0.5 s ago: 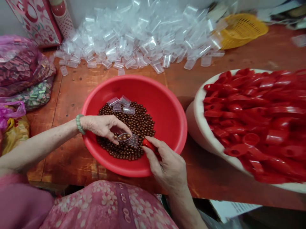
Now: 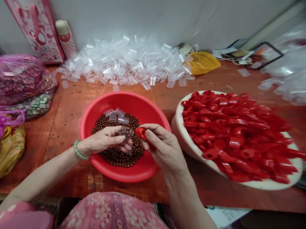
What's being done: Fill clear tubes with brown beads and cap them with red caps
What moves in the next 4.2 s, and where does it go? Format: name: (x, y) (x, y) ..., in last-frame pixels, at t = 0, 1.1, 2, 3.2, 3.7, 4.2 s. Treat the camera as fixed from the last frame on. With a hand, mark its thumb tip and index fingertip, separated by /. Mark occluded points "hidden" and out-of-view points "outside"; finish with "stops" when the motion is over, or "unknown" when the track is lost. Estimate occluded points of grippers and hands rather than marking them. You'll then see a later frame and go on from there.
clear plastic tube with brown beads: (126, 132) (117, 138) (114, 136) (114, 138) (115, 142) hidden
red plastic cap: (141, 133) (124, 129) (123, 126) (112, 135) (117, 138) (120, 143)
left hand: (128, 138)/(133, 137) (125, 145)/(127, 139) (123, 142)/(124, 134) (120, 144)/(123, 140) (123, 148)/(126, 143) unknown
right hand: (143, 132)/(140, 127) (125, 131)/(124, 124) (125, 128)/(124, 122) (114, 141)/(109, 136) (125, 147)/(119, 136) (113, 156)/(117, 135)

